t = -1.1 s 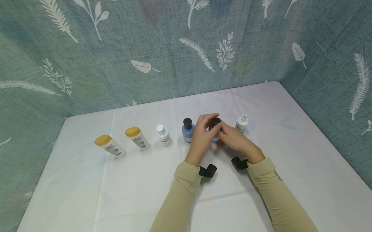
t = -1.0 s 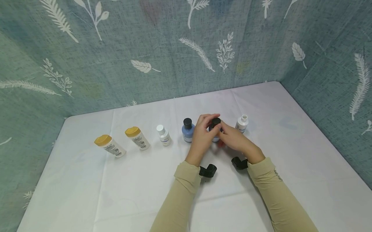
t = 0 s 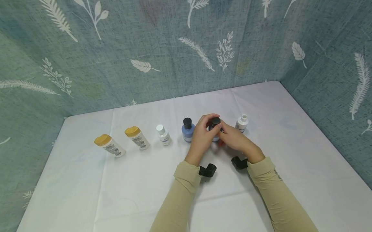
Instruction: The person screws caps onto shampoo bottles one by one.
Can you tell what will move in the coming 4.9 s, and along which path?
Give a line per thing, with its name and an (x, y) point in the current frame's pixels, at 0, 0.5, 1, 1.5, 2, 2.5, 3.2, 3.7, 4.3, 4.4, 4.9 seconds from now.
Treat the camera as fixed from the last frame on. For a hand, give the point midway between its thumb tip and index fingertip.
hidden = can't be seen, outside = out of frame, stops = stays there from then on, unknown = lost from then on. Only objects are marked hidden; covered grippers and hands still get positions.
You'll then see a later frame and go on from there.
left hand: (213, 120) (212, 119) (209, 118) (211, 119) (210, 120) (212, 121) (211, 122) (212, 119) (209, 112) (208, 111) (217, 113)
right hand: (207, 128) (206, 128) (205, 123) (206, 125) (206, 125) (206, 125) (205, 126) (207, 126) (218, 116) (218, 116) (227, 111)

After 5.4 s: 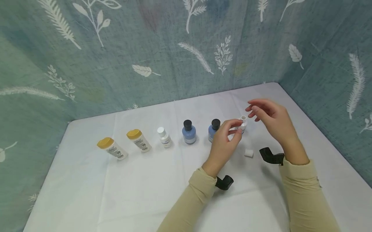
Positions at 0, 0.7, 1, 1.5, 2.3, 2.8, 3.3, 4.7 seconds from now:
white bottle cap: (249, 153) (249, 153) (249, 153) (249, 153) (245, 152) (249, 141) (254, 127) (245, 119)
right hand: (243, 106) (242, 119) (241, 131) (237, 145) (235, 152) (239, 139) (246, 124) (238, 118)

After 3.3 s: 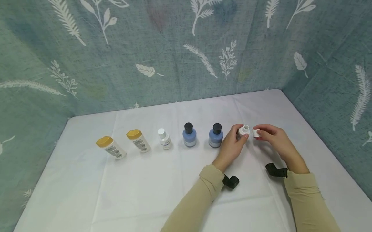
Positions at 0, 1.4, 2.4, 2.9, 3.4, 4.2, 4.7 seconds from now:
white bottle cap: (256, 133) (248, 125) stops
right hand: (248, 129) (240, 123) (239, 127) stops

